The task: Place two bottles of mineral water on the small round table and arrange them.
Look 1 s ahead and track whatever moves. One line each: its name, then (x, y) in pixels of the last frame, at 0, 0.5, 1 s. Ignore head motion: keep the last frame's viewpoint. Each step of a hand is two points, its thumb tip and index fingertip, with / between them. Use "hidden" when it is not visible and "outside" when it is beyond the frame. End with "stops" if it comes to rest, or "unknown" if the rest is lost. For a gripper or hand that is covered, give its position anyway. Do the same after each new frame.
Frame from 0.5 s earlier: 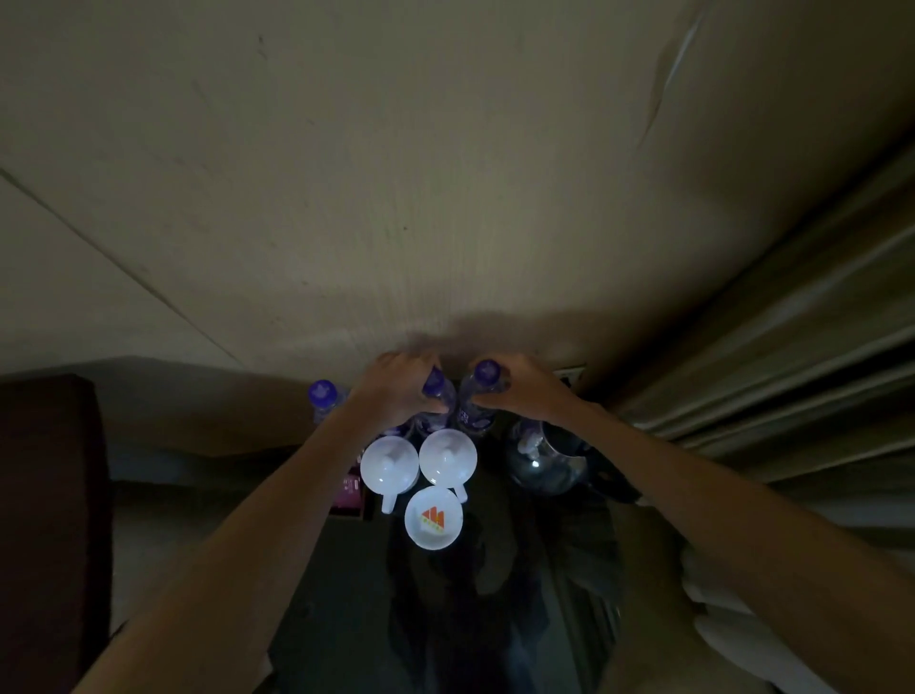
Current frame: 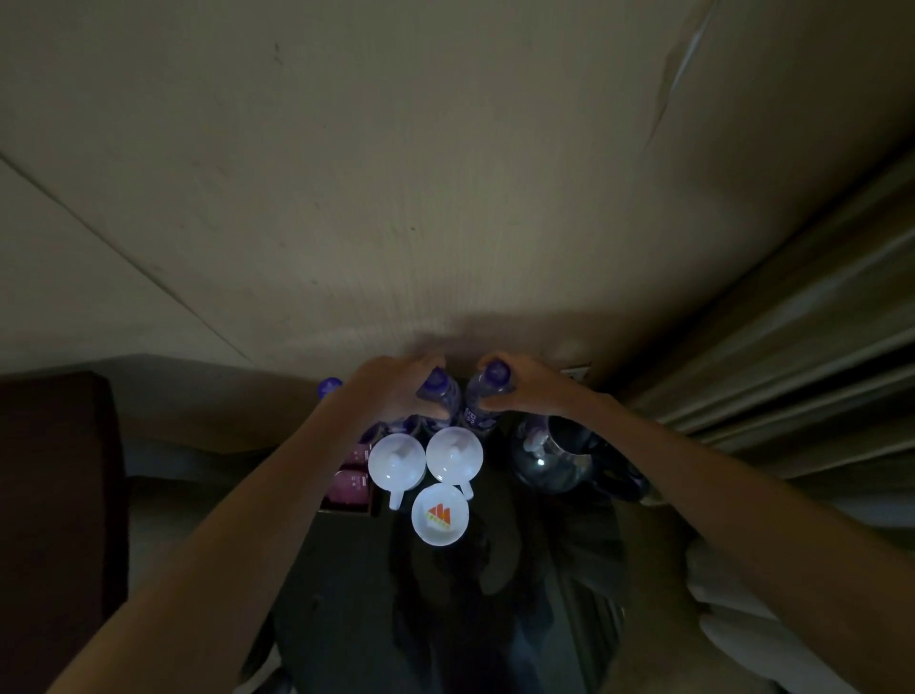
water bottle with purple cap: (488, 396) (475, 408) (473, 409)
water bottle with purple cap: (332, 395) (346, 410) (344, 410)
left hand: (446, 411)/(440, 364) (341, 413)/(343, 383) (341, 403)/(336, 378)
right hand: (482, 407)/(482, 371) (445, 395)/(439, 353) (445, 395)/(440, 359)

